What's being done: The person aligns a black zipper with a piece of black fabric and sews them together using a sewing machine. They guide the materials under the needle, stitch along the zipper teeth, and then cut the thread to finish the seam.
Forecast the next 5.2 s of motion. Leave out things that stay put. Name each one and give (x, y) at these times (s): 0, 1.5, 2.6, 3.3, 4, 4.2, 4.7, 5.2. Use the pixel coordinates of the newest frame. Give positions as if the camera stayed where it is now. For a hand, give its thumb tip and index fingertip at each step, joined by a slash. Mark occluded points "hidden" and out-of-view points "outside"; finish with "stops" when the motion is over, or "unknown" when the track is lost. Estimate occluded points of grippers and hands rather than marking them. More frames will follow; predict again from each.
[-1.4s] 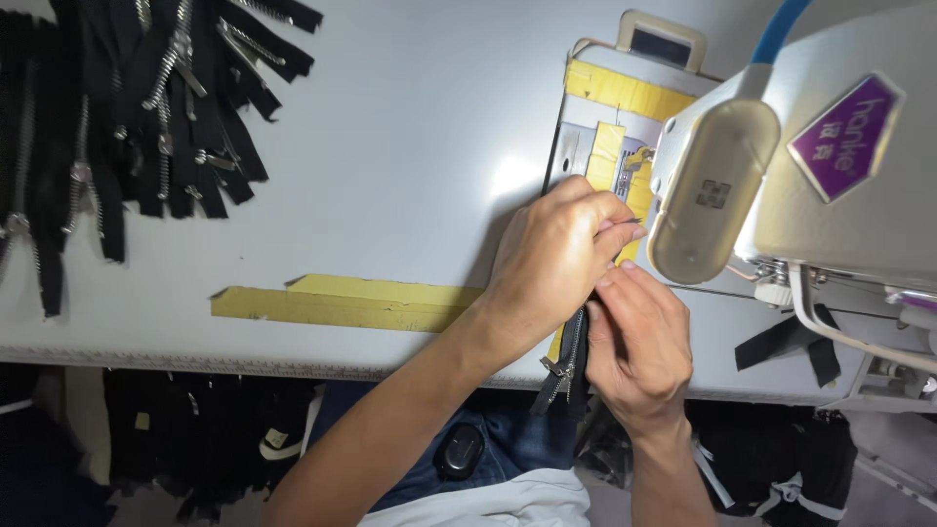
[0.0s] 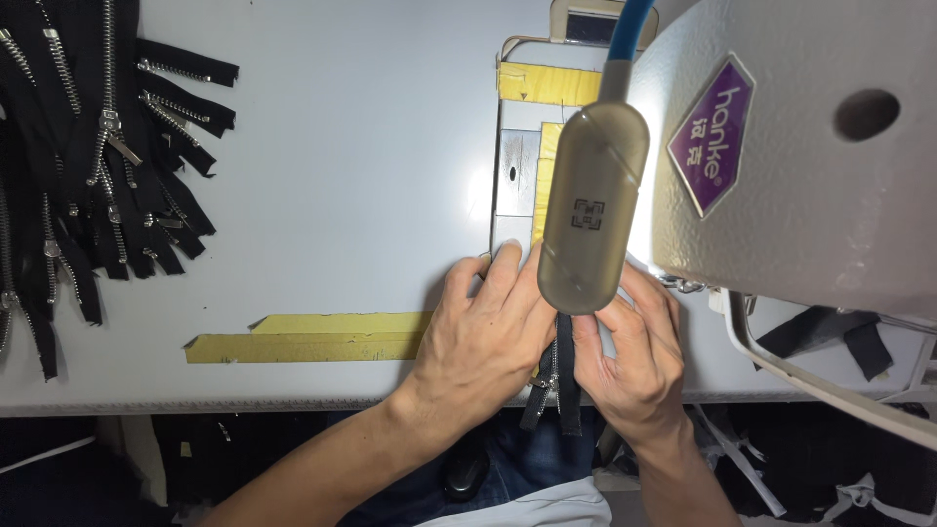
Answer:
black metal-toothed zipper with fabric strip: (564, 325) (559, 287) (560, 274) (554, 293) (552, 276) stops
left hand: (552, 304)/(552, 292) (558, 253)/(559, 209) (555, 251)/(553, 202) (532, 371)/(523, 360) (513, 275)/(515, 283) (510, 257)/(529, 257) (524, 236)/(514, 264) (563, 254)/(526, 241)
right hand: (586, 302)/(594, 302) (588, 253)/(591, 225) (578, 256)/(588, 222) (549, 402)/(557, 372) (545, 405)/(555, 389) (584, 432)/(581, 396) (574, 284)/(575, 252) (586, 289)/(595, 263)

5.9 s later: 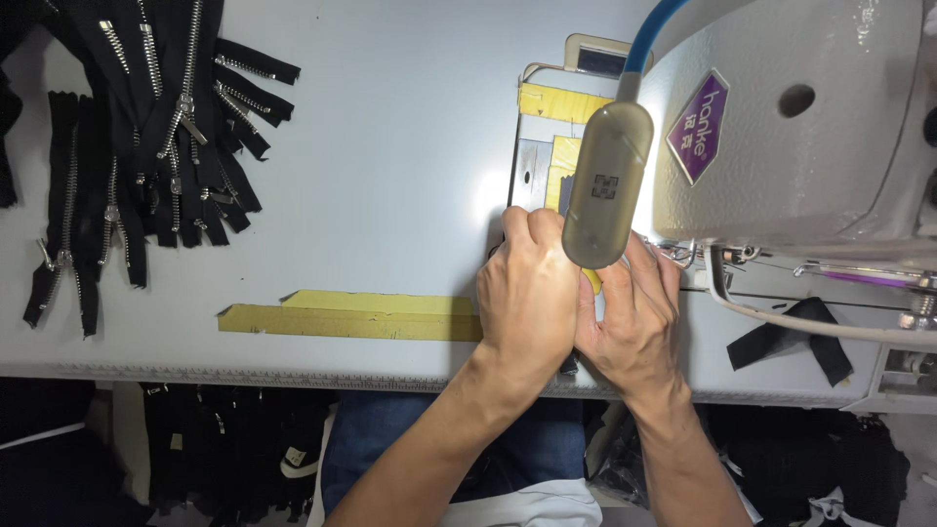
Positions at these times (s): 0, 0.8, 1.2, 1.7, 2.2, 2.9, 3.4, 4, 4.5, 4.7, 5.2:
black metal-toothed zipper with fabric strip: (571, 266) (569, 285) (581, 289) (566, 263) (559, 282) (574, 288) (577, 275) (567, 285) (574, 280) (572, 288) (576, 281)
left hand: (553, 259)/(553, 238) (555, 243)/(551, 244) (558, 244)/(547, 247) (552, 234)/(543, 243) (552, 233)/(549, 228) (540, 256)/(534, 275) (534, 256)/(526, 268) (542, 257)/(532, 266) (545, 282)/(549, 246) (538, 351)/(528, 326) (547, 354)/(537, 352)
right hand: (587, 274)/(591, 263) (592, 302)/(620, 277) (586, 281)/(592, 271) (594, 305)/(579, 267) (580, 303)/(572, 287) (618, 276)/(606, 240) (610, 272)/(586, 248) (629, 260)/(589, 235) (643, 332)/(660, 295) (560, 371)/(588, 351) (572, 364)/(592, 347)

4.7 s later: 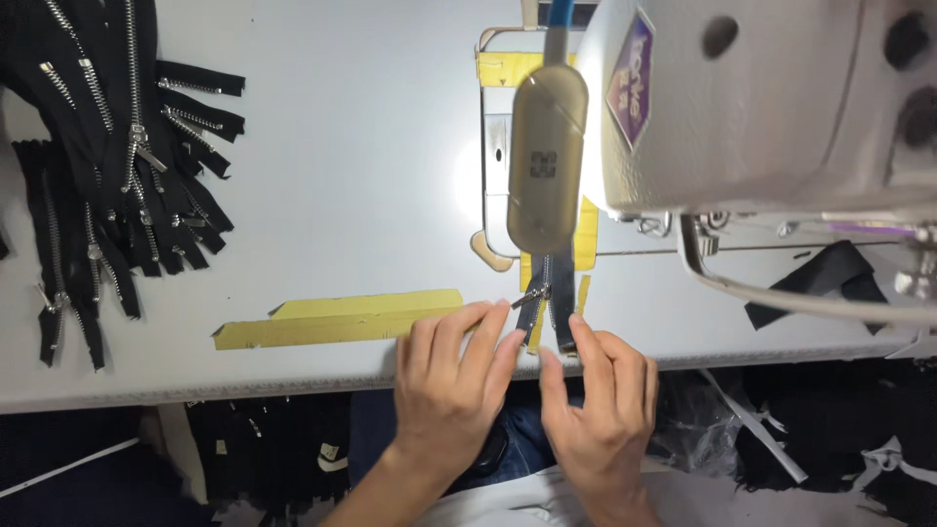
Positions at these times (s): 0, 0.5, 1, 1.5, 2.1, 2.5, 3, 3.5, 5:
black metal-toothed zipper with fabric strip: (552, 263) (554, 256) (559, 234) (556, 245) (571, 246) (573, 271) (575, 250) (580, 250) (571, 245)
left hand: (521, 337)/(506, 312) (534, 337)/(523, 336) (543, 283)/(546, 323) (523, 300)/(531, 331) (561, 294)/(524, 301) (532, 287)/(553, 275) (537, 262)/(539, 262) (537, 253)/(536, 241) (533, 257)/(530, 247)
right hand: (552, 351)/(577, 328) (560, 345)/(578, 326) (563, 330)/(566, 323) (562, 322)/(571, 314) (567, 326)/(554, 307) (556, 325)/(542, 302) (563, 313)/(547, 298) (566, 314)/(553, 295) (578, 321)/(577, 360)

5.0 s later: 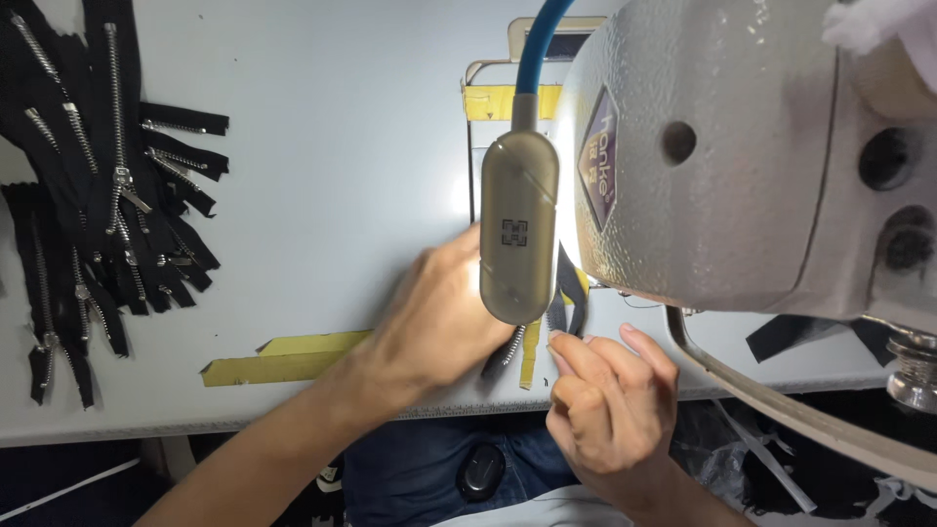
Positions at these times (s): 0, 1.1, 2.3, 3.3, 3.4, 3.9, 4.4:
black metal-toothed zipper with fabric strip: (562, 284) (560, 291) (553, 270) (559, 295) (562, 305) (558, 289) (555, 280)
left hand: (523, 296)/(521, 283) (531, 357)/(542, 328) (559, 350)/(568, 367) (553, 346)/(581, 374) (553, 351)/(563, 388) (516, 268)/(519, 245) (531, 257)/(548, 220)
right hand: (569, 364)/(567, 403) (590, 382)/(612, 371) (564, 383)/(560, 380) (583, 257)/(562, 243) (589, 259)/(565, 250) (589, 270)/(551, 250) (600, 286)/(591, 291)

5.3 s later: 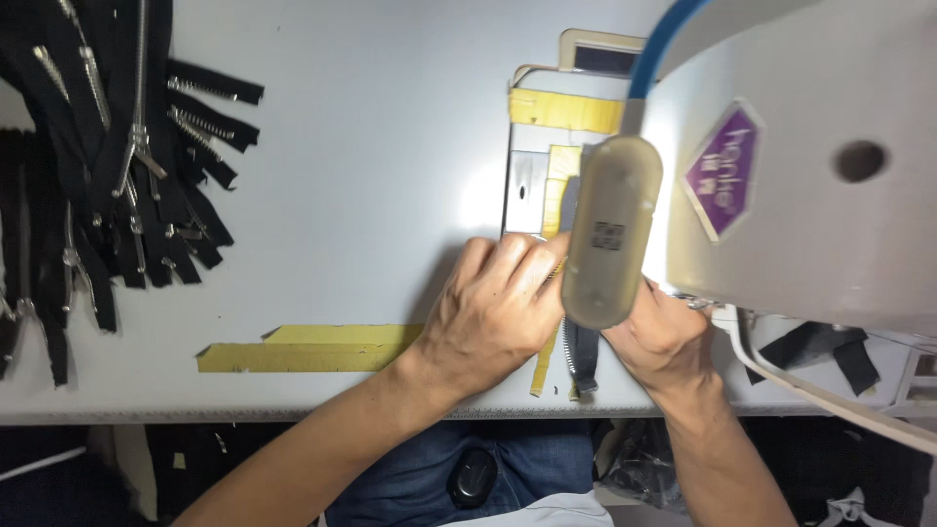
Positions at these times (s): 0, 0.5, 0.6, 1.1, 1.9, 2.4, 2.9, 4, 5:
black metal-toothed zipper with fabric strip: (571, 271) (572, 273) (573, 273) (576, 269) (599, 292) (611, 323) (560, 273) (598, 331) (595, 297)
left hand: (560, 278)/(565, 278) (559, 274)/(558, 243) (561, 275)/(562, 243) (565, 276)/(562, 243) (538, 256)/(537, 291) (534, 260)/(538, 277) (540, 237)/(561, 217) (537, 295)/(557, 259) (521, 334)/(534, 342)
right hand: (614, 291)/(619, 290) (589, 281)/(594, 259) (586, 283)/(591, 258) (617, 297)/(624, 324) (643, 304)/(621, 287) (658, 313)/(663, 326) (641, 295)/(617, 273) (620, 302)/(600, 280) (586, 355)/(605, 320)

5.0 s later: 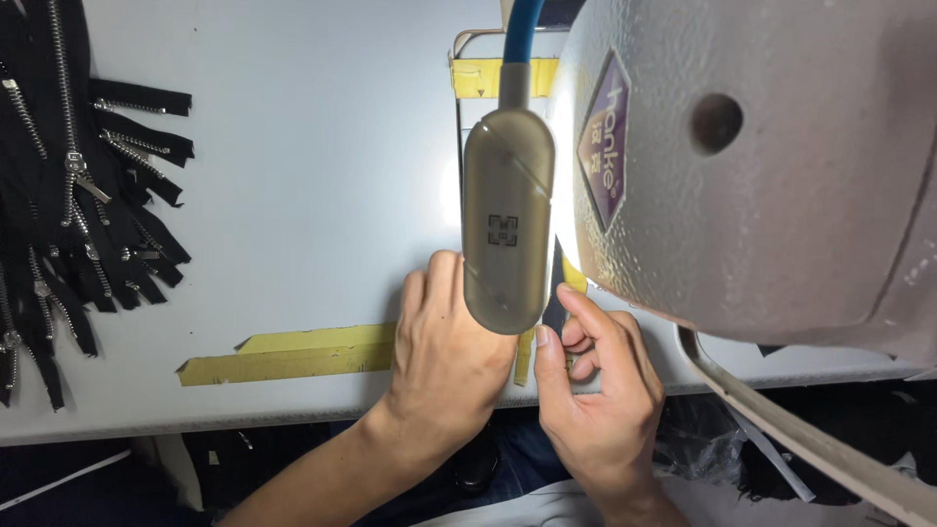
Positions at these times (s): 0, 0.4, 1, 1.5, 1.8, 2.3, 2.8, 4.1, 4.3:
black metal-toothed zipper with fabric strip: (558, 275) (551, 256) (548, 273) (559, 272) (568, 270) (556, 277) (550, 270) stops
left hand: (483, 321)/(495, 329) (541, 292)/(561, 274) (524, 292)/(546, 283) (528, 292)/(529, 277) (545, 281)/(572, 255) (546, 277)/(572, 255) (534, 253)/(513, 274) (516, 268)/(524, 262) (520, 269)/(527, 271)
right hand: (552, 338)/(568, 299) (542, 367)/(558, 334) (586, 231)/(609, 300) (573, 232)/(584, 234) (583, 239)/(604, 283) (584, 287)/(574, 287) (591, 304)/(586, 279) (578, 236)/(599, 312) (581, 247)/(600, 316)

